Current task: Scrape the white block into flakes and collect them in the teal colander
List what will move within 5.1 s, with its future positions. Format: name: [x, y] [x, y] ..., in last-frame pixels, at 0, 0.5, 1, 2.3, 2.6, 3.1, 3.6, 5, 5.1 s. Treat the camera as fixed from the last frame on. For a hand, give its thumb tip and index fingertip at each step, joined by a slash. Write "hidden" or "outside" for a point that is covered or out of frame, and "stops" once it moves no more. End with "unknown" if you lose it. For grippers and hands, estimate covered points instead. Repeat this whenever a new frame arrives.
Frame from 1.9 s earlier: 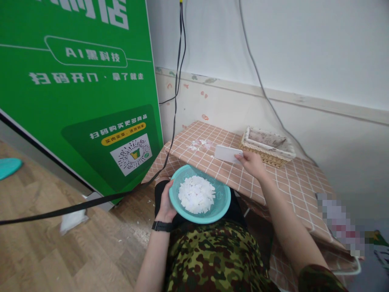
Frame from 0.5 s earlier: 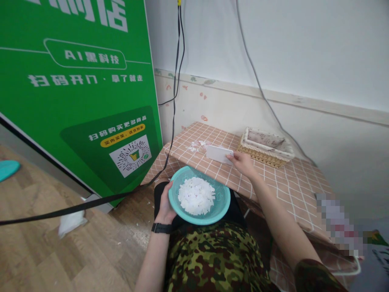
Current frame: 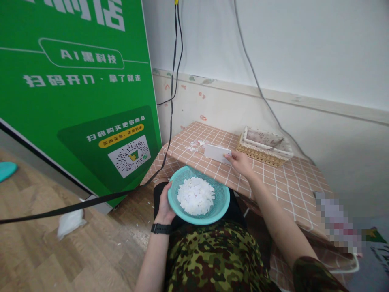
flat white scraper: [218, 154] [221, 153] [225, 159] [225, 161] [231, 165] [226, 165] [215, 173] [197, 157] [199, 157]
right hand: [226, 155]/[231, 162] [231, 155]/[235, 162] [235, 159]/[240, 166] [237, 163]/[232, 163] [245, 167]/[238, 165] [235, 169]/[234, 173] [226, 177]/[226, 182] [206, 168]/[203, 165] [208, 169]/[206, 165]

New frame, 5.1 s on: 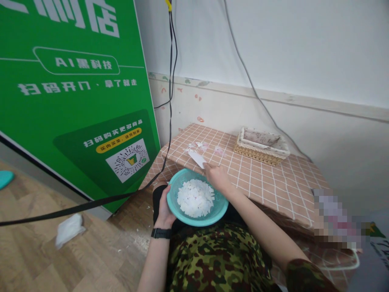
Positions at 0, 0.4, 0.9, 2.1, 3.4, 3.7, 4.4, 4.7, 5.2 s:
flat white scraper: [197, 159] [216, 155] [216, 150] [221, 147] [216, 145] [215, 146] [217, 146] [221, 148] [221, 150]
right hand: [206, 170]/[204, 167] [224, 164]/[222, 161] [220, 156]/[219, 162] [224, 149]/[224, 154] [222, 146]/[223, 150] [221, 146]/[223, 151] [224, 147]/[226, 150] [227, 149]/[228, 154] [227, 150]/[230, 156]

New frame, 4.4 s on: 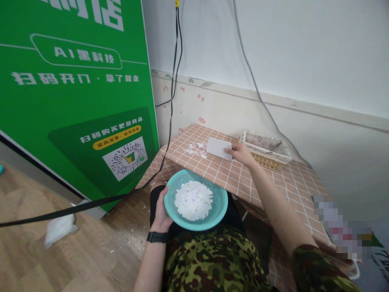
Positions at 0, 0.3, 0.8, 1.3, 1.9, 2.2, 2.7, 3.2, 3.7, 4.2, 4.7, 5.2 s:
flat white scraper: [219, 148] [223, 151] [223, 152] [222, 150] [220, 148] [220, 149] [219, 147] [216, 148] [217, 149] [214, 150] [211, 149] [214, 150]

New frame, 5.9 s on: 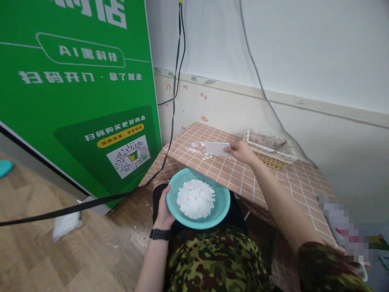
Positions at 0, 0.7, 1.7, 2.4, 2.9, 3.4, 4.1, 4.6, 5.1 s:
teal colander: [198, 199] [198, 199] [197, 198] [197, 198] [198, 201] [207, 212] [209, 206] [209, 204] [208, 202]
left hand: [173, 187]/[179, 185] [173, 187]/[179, 185] [172, 188]/[179, 184] [172, 187]/[178, 184] [174, 188]/[180, 187] [182, 193]/[185, 194] [182, 188]/[187, 191] unknown
right hand: [227, 149]/[233, 154] [230, 148]/[236, 153] [229, 156]/[234, 163] [227, 156]/[233, 164] [228, 153]/[231, 160] [230, 150]/[228, 154] [231, 150]/[230, 155] [233, 148]/[232, 152] [234, 149]/[233, 153]

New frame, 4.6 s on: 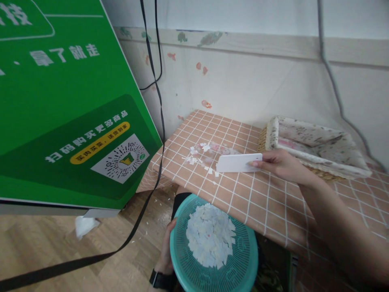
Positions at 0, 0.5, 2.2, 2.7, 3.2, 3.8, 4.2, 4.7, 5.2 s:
flat white scraper: [239, 163] [239, 166] [239, 167] [237, 171] [234, 172] [236, 170] [239, 170] [230, 170] [230, 172]
right hand: [253, 166]/[250, 168] [255, 169]/[252, 170] [253, 167]/[248, 167] [251, 173]/[245, 172] [248, 174]/[243, 175] [249, 171]/[245, 172] [251, 171]/[248, 172] [245, 171]/[245, 174] [245, 173]/[244, 178]

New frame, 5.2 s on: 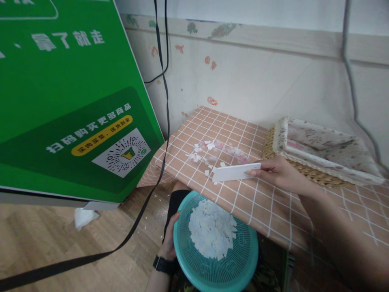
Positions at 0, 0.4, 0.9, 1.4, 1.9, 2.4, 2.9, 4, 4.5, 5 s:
teal colander: [216, 241] [215, 241] [215, 241] [213, 241] [213, 241] [212, 240] [212, 242] [203, 235] [200, 237] hidden
flat white scraper: [236, 172] [243, 174] [242, 179] [247, 212] [257, 190] [252, 187] [246, 213] [253, 172] [248, 174] [240, 185]
left hand: [182, 213]/[189, 214] [182, 213]/[188, 213] [182, 214]/[188, 216] [181, 215]/[186, 215] [180, 215]/[186, 217] [179, 215]/[184, 216] [180, 216]/[184, 217] [173, 212]/[180, 207] [165, 212]/[174, 209] unknown
right hand: [252, 174]/[251, 178] [259, 177]/[254, 177] [258, 180]/[250, 177] [272, 219]/[253, 209] [274, 202]/[267, 201] [266, 191]/[257, 188] [271, 227]/[255, 211] [267, 185]/[264, 191] [264, 185]/[261, 192] [255, 196]/[249, 196]

